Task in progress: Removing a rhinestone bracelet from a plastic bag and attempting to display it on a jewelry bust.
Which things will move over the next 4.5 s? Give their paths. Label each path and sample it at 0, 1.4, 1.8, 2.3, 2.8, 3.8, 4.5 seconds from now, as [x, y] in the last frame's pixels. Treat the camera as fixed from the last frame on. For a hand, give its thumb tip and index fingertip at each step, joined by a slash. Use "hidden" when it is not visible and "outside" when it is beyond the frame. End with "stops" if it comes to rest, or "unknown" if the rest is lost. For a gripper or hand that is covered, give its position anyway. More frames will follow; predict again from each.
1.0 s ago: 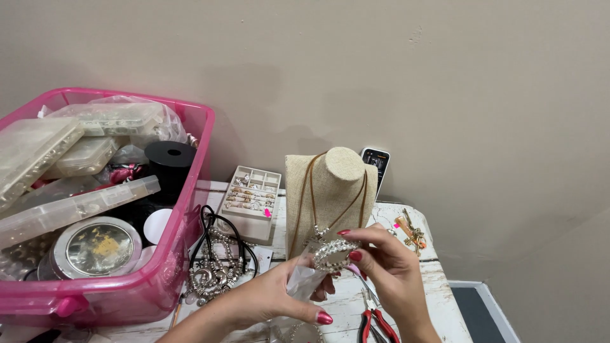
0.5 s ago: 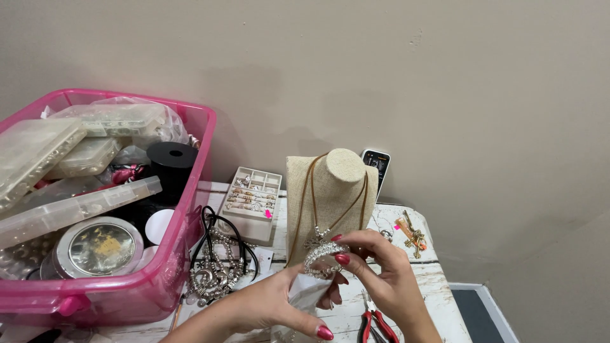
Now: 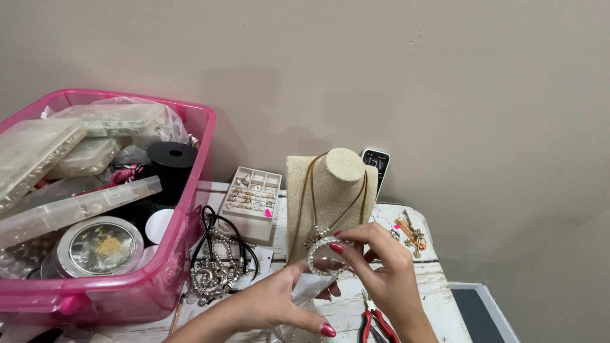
rhinestone bracelet in clear bag: [326, 259] [292, 260] [310, 253] [316, 265] [310, 269] [315, 257] [316, 268]
left hand: [329, 330]/[343, 264] [312, 282]/[299, 228] [300, 244]/[307, 226] [301, 247]/[307, 241] [297, 243]/[298, 244] [313, 259]/[313, 248] [311, 254]/[306, 226]
right hand: [340, 247]/[338, 242] [291, 284]/[309, 269] [334, 247]/[332, 252] [342, 245]/[347, 248] [336, 244]/[339, 249] [344, 247]/[349, 246] [337, 244]/[341, 232]

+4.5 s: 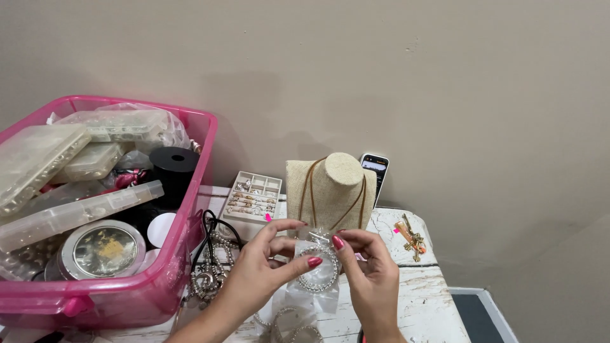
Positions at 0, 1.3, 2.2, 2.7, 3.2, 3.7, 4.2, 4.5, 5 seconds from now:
rhinestone bracelet in clear bag: [315, 270] [310, 263] [332, 291] [302, 314] [304, 313] hidden hidden hidden hidden
bagged bracelet with pink sticker: [306, 336] [306, 336] [306, 336] [306, 336] outside [301, 315] [300, 318] hidden hidden
rhinestone bracelet in clear bag: [288, 321] [288, 321] [288, 321] [288, 321] [268, 342] outside outside [276, 339] [301, 310]
rhinestone bracelet in clear bag: hidden [219, 332] [219, 332] [219, 332] [219, 332] [219, 332] [219, 332] [219, 332] outside
left hand: [311, 256]/[306, 229] [308, 257]/[295, 250] outside/[297, 327] outside/[270, 337] [280, 338]/[270, 342] outside/[249, 329] outside/[251, 334] [277, 321]/[255, 300] outside/[220, 303]
right hand: [337, 246]/[341, 235] [325, 263]/[329, 231] [346, 294]/[354, 284] [306, 320]/[316, 298] outside [308, 310]/[310, 292] [312, 302]/[317, 285] [301, 342]/[297, 312] [310, 303]/[310, 283]

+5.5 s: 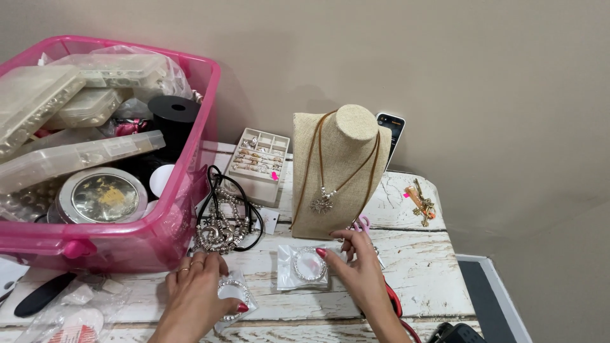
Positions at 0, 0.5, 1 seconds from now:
rhinestone bracelet in clear bag: [232, 298] [258, 305] [316, 259]
left hand: [239, 307]/[224, 274] [258, 294]/[245, 281] [285, 264]/[284, 254]
right hand: [321, 253]/[329, 238] [300, 286]/[303, 274] [321, 256]/[324, 239]

